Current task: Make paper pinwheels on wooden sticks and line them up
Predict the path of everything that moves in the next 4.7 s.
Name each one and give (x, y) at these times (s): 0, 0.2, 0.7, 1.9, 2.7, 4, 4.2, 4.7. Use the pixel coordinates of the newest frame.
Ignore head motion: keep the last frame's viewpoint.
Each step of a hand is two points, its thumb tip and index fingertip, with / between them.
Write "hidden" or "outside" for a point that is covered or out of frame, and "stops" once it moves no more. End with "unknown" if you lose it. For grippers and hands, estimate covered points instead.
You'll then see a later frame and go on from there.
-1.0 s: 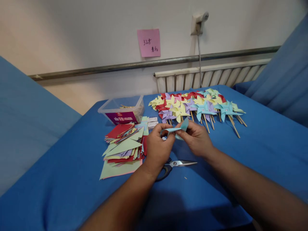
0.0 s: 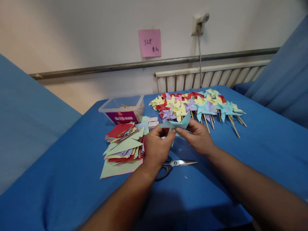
right hand: (176, 131)/(176, 126) (176, 130)/(176, 125) (178, 130)/(177, 126) (176, 130)/(178, 127) (178, 130)/(177, 125) (180, 129)/(189, 112) (181, 129)/(186, 117) (179, 131)/(177, 129)

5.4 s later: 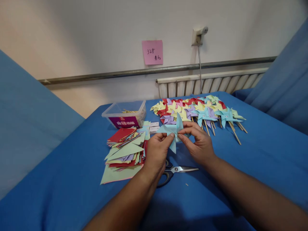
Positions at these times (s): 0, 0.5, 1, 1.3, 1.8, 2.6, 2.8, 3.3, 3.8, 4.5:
left hand: (177, 133)/(173, 136) (178, 134)/(177, 131) (178, 134)/(176, 131) (175, 133)/(174, 130) (174, 132)/(174, 130) (175, 133)/(170, 133) (177, 134)/(171, 132) (176, 134)/(170, 132) (177, 135)/(173, 134) (177, 135)/(172, 134)

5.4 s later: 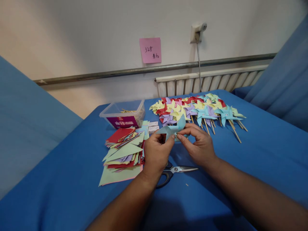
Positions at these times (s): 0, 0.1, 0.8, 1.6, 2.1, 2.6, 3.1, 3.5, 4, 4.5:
light blue paper pinwheel: (174, 130) (174, 130) (177, 130) (178, 135) (180, 132) (177, 132) stops

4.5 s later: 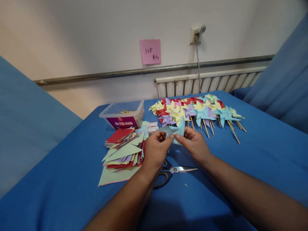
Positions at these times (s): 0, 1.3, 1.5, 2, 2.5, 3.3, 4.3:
light blue paper pinwheel: (175, 132) (168, 130) (169, 130) (173, 132) (174, 133) stops
right hand: (175, 135)/(175, 134) (173, 146)/(170, 132) (180, 135)/(176, 128) (176, 133)/(178, 131) (175, 136)/(178, 136) (177, 137)/(179, 139) (175, 135)/(176, 138)

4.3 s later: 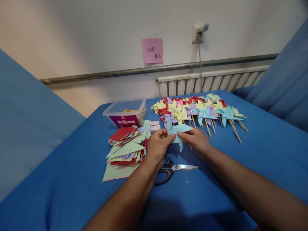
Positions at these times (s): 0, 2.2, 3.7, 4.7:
light blue paper pinwheel: (177, 133) (157, 142) (171, 123) (170, 126)
thin wooden stick: hidden (119, 99) (184, 147) (185, 129)
left hand: (178, 134)/(173, 134) (180, 141)/(175, 142) (173, 127)/(168, 128) (172, 127)/(167, 128)
right hand: (177, 133)/(178, 136) (122, 101)/(123, 101) (175, 135)/(177, 138) (191, 123)/(188, 127)

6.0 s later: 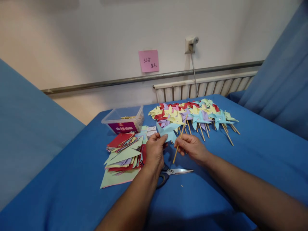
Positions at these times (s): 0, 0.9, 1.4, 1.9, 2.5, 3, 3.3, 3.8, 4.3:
thin wooden stick: (179, 144) (177, 160) (184, 136) (185, 138) (185, 166) (180, 144) (188, 153) (183, 158) (184, 158)
left hand: (169, 135)/(165, 135) (163, 131)/(160, 132) (166, 133)/(163, 134) (169, 135)/(166, 136) (167, 134)/(163, 135) (169, 134)/(165, 135) (173, 136)/(168, 136) (171, 135)/(167, 136) (169, 134)/(165, 135)
right hand: (176, 139)/(176, 147) (170, 157)/(172, 159) (183, 134)/(182, 136) (180, 137)/(177, 142) (172, 155)/(171, 152) (175, 141)/(176, 144) (177, 137)/(178, 142) (171, 143)/(175, 146) (173, 141)/(176, 147)

